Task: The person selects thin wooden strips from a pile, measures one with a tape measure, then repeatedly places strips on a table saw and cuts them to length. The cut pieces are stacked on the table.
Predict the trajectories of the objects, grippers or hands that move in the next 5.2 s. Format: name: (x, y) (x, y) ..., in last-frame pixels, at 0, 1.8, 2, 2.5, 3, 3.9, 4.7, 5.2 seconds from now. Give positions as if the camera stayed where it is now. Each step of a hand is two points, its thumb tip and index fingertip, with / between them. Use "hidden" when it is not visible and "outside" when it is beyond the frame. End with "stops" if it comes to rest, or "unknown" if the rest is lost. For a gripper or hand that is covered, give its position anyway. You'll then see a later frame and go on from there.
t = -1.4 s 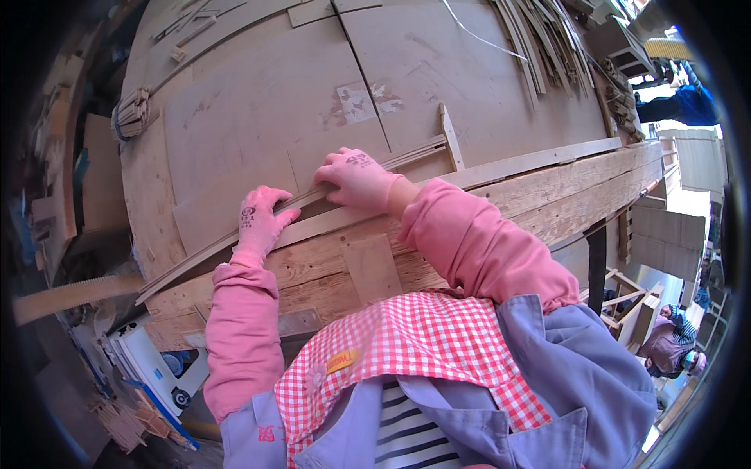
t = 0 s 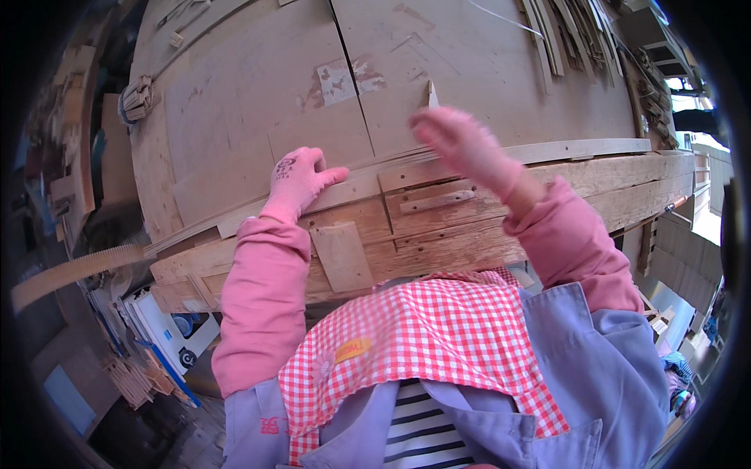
bundle of long thin wooden strips: (287, 195) (301, 189) (295, 191) (283, 194) (273, 199) (271, 196) (270, 191) (270, 182)
left hand: (344, 176)/(317, 175) (392, 169)/(358, 161) (390, 167)/(363, 157) (338, 165)/(326, 167) (350, 173)/(328, 170) (352, 165)/(336, 160) (328, 161)/(324, 166) (323, 156)/(320, 159)
right hand: (423, 134)/(419, 125) (442, 148)/(435, 121) (423, 178)/(413, 142) (415, 188)/(407, 155) (419, 196)/(406, 152) (427, 210)/(407, 146) (413, 200)/(400, 143) (409, 197)/(399, 143)

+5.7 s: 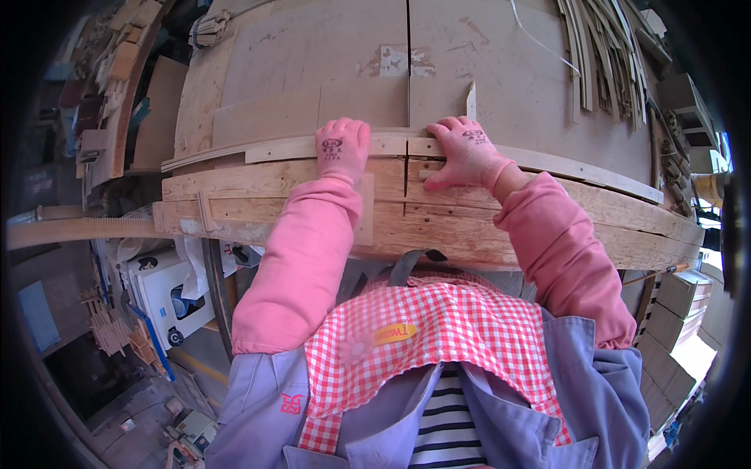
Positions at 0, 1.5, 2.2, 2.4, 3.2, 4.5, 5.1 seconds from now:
bundle of long thin wooden strips: (310, 136) (306, 134) (303, 145) (303, 145) (296, 148) (293, 138) (305, 134)
bundle of short wooden strips: hidden hidden (443, 136) (442, 137) (445, 137) (435, 123) (510, 99)
left hand: (365, 128)/(361, 131) (369, 125)/(365, 129) (377, 139)/(366, 132) (377, 140)/(365, 133) (246, 169)/(258, 145) (243, 157)/(245, 142) (255, 152)/(257, 137)
right hand: (433, 181)/(433, 131) (430, 165)/(436, 129) (443, 141)/(443, 136) (442, 140)/(442, 133) (447, 144)/(446, 138) (441, 136)/(433, 112) (503, 102)/(513, 93)

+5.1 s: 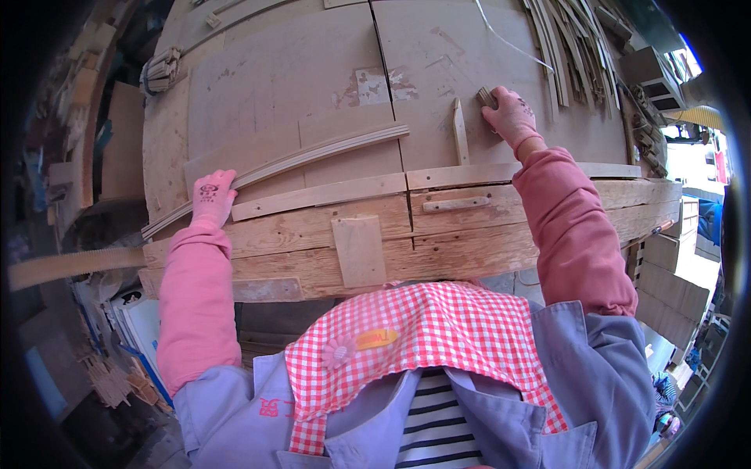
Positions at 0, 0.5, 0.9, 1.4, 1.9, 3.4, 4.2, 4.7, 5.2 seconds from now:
bundle of long thin wooden strips: (282, 165) (278, 179) (310, 179) (323, 178) (321, 178) (319, 197) (351, 174) (332, 174) (326, 180)
left hand: (232, 194)/(232, 178) (256, 195)/(257, 179) (278, 189)/(261, 187) (292, 192)/(269, 185) (296, 190)/(273, 186) (153, 212)/(152, 224) (375, 177)/(346, 170) (375, 178)/(344, 171) (379, 176)/(352, 168)
right hand: (485, 109)/(493, 97) (395, 152)/(394, 139) (403, 167)/(396, 163) (358, 197)/(363, 187) (377, 189)/(384, 173) (393, 188)/(400, 162) (388, 222)/(383, 198) (422, 199)/(416, 180) (483, 122)/(477, 112)

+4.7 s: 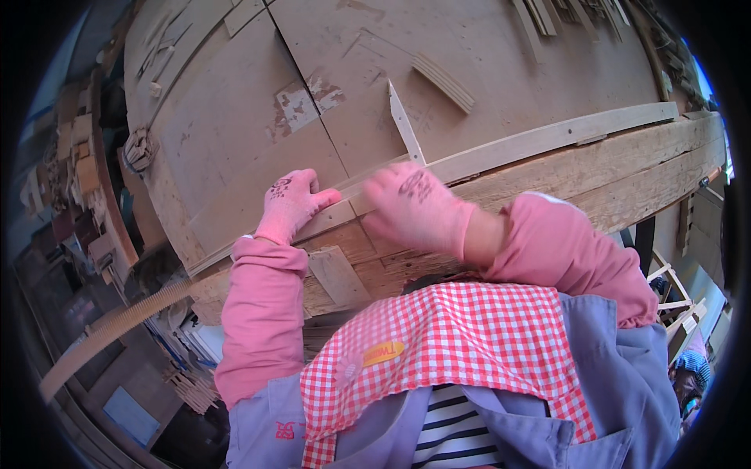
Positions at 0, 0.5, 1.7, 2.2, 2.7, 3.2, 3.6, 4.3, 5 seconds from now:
bundle of long thin wooden strips: (296, 206) (294, 212) (288, 213) (294, 210) (271, 220) (270, 223) (272, 219) (270, 214) (268, 212)
left hand: (338, 197)/(310, 197) (343, 193)/(318, 189) (193, 244)/(195, 252) (186, 230)/(181, 237) (327, 191)/(323, 185) (329, 189)/(317, 184) (327, 187)/(315, 182) (326, 184)/(312, 180) (324, 181)/(312, 175)
right hand: (382, 216)/(370, 196) (412, 114)/(406, 100) (401, 165)/(409, 153) (392, 176)/(402, 156) (412, 218)/(388, 157) (410, 220)/(382, 161) (405, 218)/(381, 160) stops

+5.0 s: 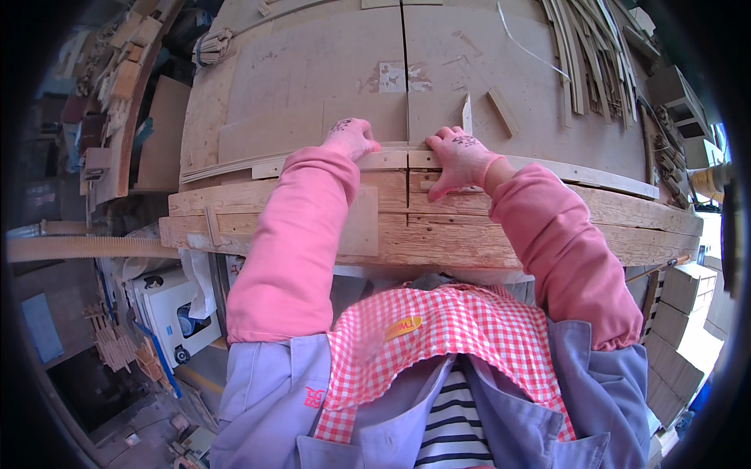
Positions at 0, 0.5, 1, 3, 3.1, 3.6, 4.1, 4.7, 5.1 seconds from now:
bundle of long thin wooden strips: (319, 149) (319, 147) (319, 150) (305, 163) stops
bundle of short wooden strips: hidden hidden hidden (432, 144) (432, 141) (431, 127) (513, 106) stops
right hand: (436, 196)/(434, 149) (435, 195)/(435, 149) (438, 199)/(434, 143) (444, 150)/(436, 141) (443, 152)/(434, 140) (438, 136)/(432, 125) (522, 109)/(522, 100) (453, 147)/(448, 144) (445, 151)/(443, 152)

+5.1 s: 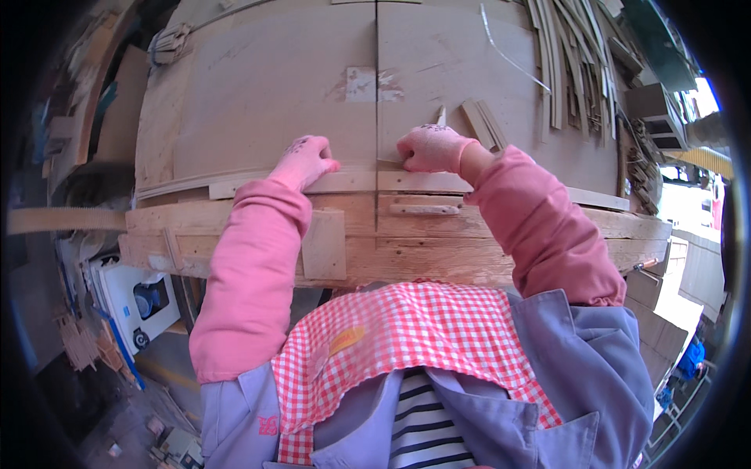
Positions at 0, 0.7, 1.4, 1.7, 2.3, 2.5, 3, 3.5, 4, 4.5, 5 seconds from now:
bundle of long thin wooden strips: (258, 174) (257, 173) (244, 170) (240, 171) (277, 172) (278, 174) (309, 177) (307, 173) (301, 173) (311, 164) (318, 164)
few short wooden strips: (406, 163) (503, 129) stops
left hand: (338, 165)/(323, 162) (339, 167)/(324, 162) (330, 155)/(314, 151) (329, 155)/(315, 149) (344, 161)/(334, 153) (297, 138)/(296, 140) (159, 173)/(151, 188) (165, 172)/(159, 185) (171, 173)/(163, 183) (365, 166)/(349, 159) (369, 173)/(346, 161)
right hand: (415, 164)/(411, 161) (498, 107)/(501, 115) (373, 152)/(367, 138) (351, 161)/(338, 148) (397, 162)/(395, 152) (371, 178)/(378, 162) (359, 185)/(373, 167) (377, 175)/(384, 166) (384, 166)/(389, 163) (382, 166)/(385, 162) (373, 230)/(373, 218)

